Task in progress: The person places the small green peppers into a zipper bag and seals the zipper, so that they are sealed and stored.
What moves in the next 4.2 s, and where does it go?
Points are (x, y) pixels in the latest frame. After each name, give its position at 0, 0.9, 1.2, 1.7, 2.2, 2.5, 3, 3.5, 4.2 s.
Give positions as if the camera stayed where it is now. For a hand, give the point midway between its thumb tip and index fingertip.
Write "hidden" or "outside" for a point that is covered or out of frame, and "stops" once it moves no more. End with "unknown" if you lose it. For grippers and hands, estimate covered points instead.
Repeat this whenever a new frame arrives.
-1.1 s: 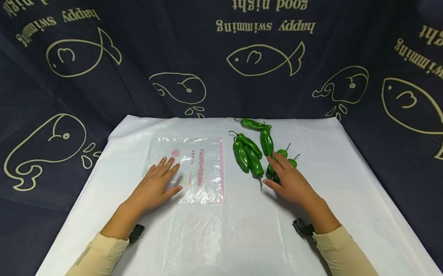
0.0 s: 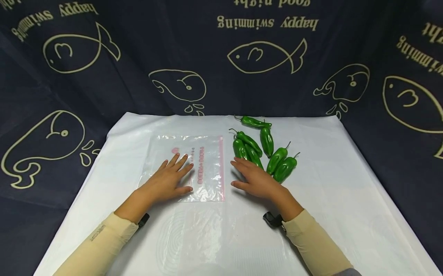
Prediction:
left hand: (192, 177) (197, 181) (195, 182) (195, 182) (195, 182) (195, 182) (208, 171) (216, 169) (214, 170)
right hand: (232, 173) (221, 172) stops

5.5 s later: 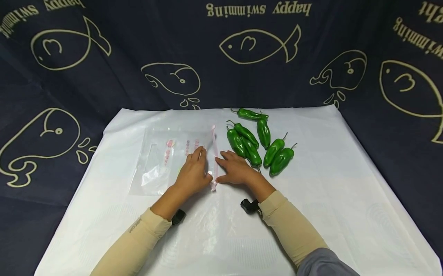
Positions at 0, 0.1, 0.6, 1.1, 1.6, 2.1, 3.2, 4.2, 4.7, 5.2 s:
left hand: (206, 163) (204, 161) (196, 163) (195, 166) (199, 163) (198, 167) stops

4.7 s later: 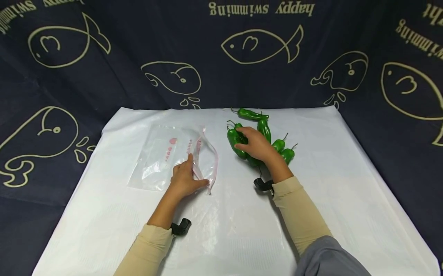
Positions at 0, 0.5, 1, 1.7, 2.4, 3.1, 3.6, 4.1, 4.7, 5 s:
small green pepper: (236, 143) (236, 143) (236, 143) (235, 143) (234, 144) (234, 144) (234, 144) (231, 142) (228, 141) (227, 142)
right hand: (237, 137) (235, 139) (234, 137) (234, 138) (232, 139) (232, 139) (232, 139) (231, 137) (228, 137) (227, 138)

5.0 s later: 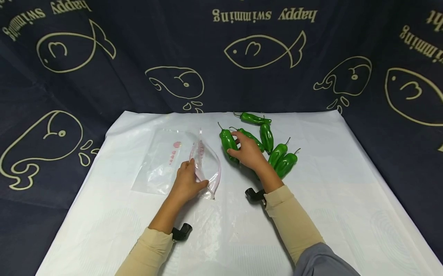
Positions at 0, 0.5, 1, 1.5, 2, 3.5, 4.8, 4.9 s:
small green pepper: (229, 146) (228, 150) (224, 157) (218, 161) (214, 162) (215, 164) (210, 166) (210, 166)
right hand: (230, 141) (229, 145) (224, 153) (218, 157) (214, 159) (217, 158) (215, 164) (215, 164)

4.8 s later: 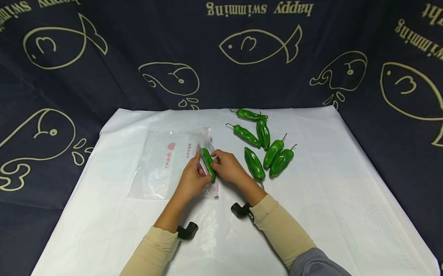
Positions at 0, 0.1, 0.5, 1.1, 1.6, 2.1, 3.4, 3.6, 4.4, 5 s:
right hand: (212, 161) (212, 162) (210, 162) (209, 163) (214, 160) (217, 157) (242, 154) (246, 154) (250, 159) (248, 160)

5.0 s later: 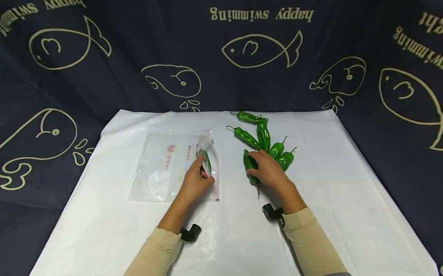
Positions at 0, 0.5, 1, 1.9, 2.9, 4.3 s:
small green pepper: (251, 167) (250, 168) (248, 167) (239, 162) (224, 160) (215, 162)
right hand: (249, 162) (248, 163) (246, 162) (238, 159) (223, 155) (215, 161)

